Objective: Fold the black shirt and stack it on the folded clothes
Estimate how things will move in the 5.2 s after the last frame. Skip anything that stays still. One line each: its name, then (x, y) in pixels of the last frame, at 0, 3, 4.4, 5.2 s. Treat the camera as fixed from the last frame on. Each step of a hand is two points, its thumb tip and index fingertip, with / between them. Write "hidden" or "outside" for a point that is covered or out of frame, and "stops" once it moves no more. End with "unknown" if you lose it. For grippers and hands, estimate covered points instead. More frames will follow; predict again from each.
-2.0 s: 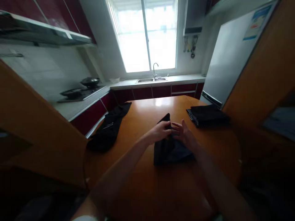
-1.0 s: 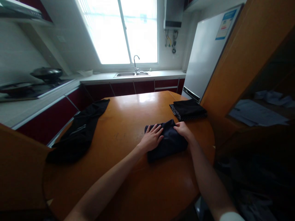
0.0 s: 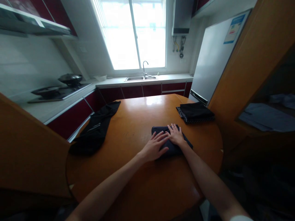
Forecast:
folded navy garment: (171, 142) (195, 107) stops
left hand: (167, 148)/(170, 137) (187, 109)/(183, 103) (126, 133)/(125, 125) (88, 133)/(84, 128)
right hand: (166, 131)/(168, 125) (204, 101)/(203, 101) (159, 133)/(156, 133) (149, 138)/(146, 137)

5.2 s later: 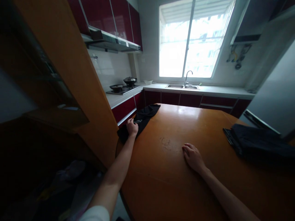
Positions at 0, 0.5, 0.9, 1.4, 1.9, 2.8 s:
black polo shirt with striped sleeve: (141, 120) (142, 119) (147, 128) (147, 129) (151, 131) (150, 130)
left hand: (135, 124)/(133, 119) (141, 117)/(140, 117) (186, 137)/(187, 137) (172, 139)/(169, 136) (151, 127)/(150, 122) (142, 112)/(141, 112)
right hand: (185, 151)/(181, 148) (185, 149)/(182, 148) (189, 145)/(187, 139) (189, 145)/(186, 142) (185, 150)/(182, 146) (184, 150)/(182, 146)

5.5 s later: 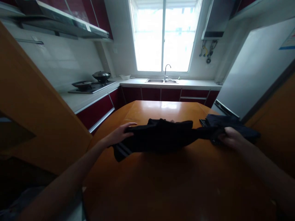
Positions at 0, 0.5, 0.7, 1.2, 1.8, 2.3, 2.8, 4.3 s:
black polo shirt with striped sleeve: (161, 136) (165, 72) (165, 65) (166, 133) (167, 136) (167, 133) (168, 135) (169, 136)
left hand: (132, 135)/(135, 129) (129, 65)/(128, 66) (130, 64)/(127, 64) (130, 141)/(135, 138) (131, 160)/(140, 150) (161, 157)/(162, 158) (163, 156)/(164, 156) (158, 162)/(164, 155)

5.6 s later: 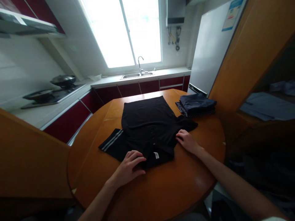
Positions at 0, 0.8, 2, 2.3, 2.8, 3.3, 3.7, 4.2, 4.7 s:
left hand: (144, 170)/(146, 160) (139, 164)/(144, 162) (104, 149)/(102, 151) (105, 149)/(100, 150) (113, 130)/(112, 133) (124, 131)/(124, 132) (125, 131)/(124, 132) (125, 161)/(129, 157) (131, 136)/(133, 132)
right hand: (178, 135)/(176, 137) (183, 144)/(184, 146) (144, 148)/(141, 142) (135, 163)/(131, 154) (136, 162)/(132, 154) (131, 167)/(125, 159) (128, 185)/(124, 175) (128, 177)/(126, 176) (128, 176)/(127, 176)

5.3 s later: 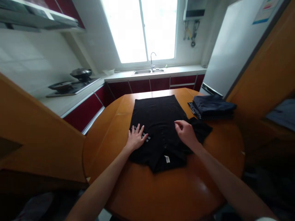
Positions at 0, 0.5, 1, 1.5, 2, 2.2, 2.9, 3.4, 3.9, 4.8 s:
left hand: (147, 134)/(144, 126) (145, 132)/(143, 125) (145, 132)/(143, 125) (149, 132)/(150, 126) (176, 130)/(179, 132) (175, 131)/(177, 132) (192, 136)/(190, 126) (202, 163)/(208, 151) (149, 129)/(145, 123) (131, 127)/(130, 129)
right hand: (178, 126)/(175, 124) (203, 128)/(206, 126) (186, 119)/(184, 118) (188, 118)/(186, 118) (187, 118)/(185, 119) (186, 118)/(185, 119) (187, 118)/(186, 119) (189, 118)/(186, 117) (176, 124)/(178, 117) (174, 127)/(175, 120)

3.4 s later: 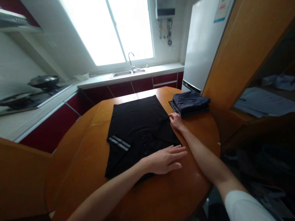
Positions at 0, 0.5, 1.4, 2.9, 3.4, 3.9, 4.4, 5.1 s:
left hand: (181, 165)/(187, 151) (130, 137)/(126, 131) (110, 138)/(109, 140) (128, 139)/(125, 133) (128, 139)/(125, 132) (124, 137)/(118, 133) (120, 137)/(114, 131) (131, 180)/(142, 164)
right hand: (170, 117)/(168, 117) (158, 126)/(161, 119) (156, 130)/(157, 122) (159, 127)/(163, 120) (159, 126)/(163, 118) (162, 123)/(165, 116) (162, 122)/(165, 115) (169, 161)/(157, 158)

